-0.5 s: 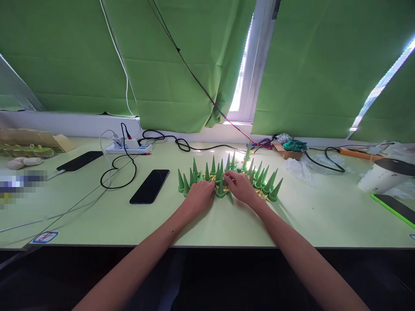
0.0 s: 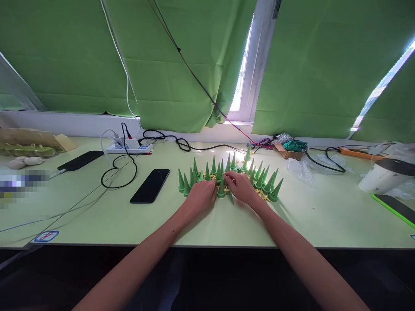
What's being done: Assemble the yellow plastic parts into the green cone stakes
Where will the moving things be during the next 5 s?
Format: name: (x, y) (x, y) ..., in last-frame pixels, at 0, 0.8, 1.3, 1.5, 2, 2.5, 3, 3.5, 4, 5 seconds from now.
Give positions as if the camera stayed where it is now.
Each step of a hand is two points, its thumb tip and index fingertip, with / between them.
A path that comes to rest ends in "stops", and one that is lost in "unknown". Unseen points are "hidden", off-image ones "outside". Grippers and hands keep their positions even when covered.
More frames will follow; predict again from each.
green cone stake: (221, 188) (221, 188) (221, 187) (220, 187) (217, 185) (217, 186) (218, 185) (215, 180) stops
left hand: (215, 187)/(213, 193) (214, 193)/(214, 195) (216, 187)/(217, 188) (216, 178)/(216, 176) (223, 182)/(220, 179) (225, 184)/(220, 179) (225, 187)/(219, 190) (220, 180)/(218, 185) (219, 179)/(219, 183) (222, 180)/(222, 184)
right hand: (225, 177)/(223, 180) (225, 177)/(223, 181) (225, 178)/(223, 183) (224, 179)/(222, 185) (226, 173)/(228, 185) (227, 174)/(227, 181) (230, 171)/(230, 177) (228, 171)/(228, 179) (228, 171)/(231, 183) (225, 174)/(231, 185)

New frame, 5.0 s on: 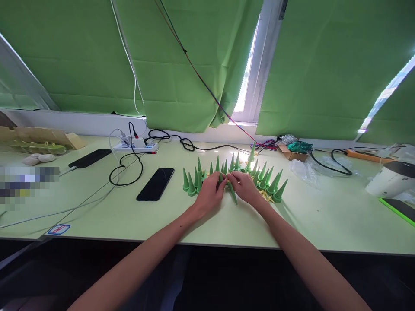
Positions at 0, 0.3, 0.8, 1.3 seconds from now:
right hand: (229, 174)/(235, 185) (228, 174)/(233, 185) (228, 176)/(226, 178) (228, 174)/(230, 183)

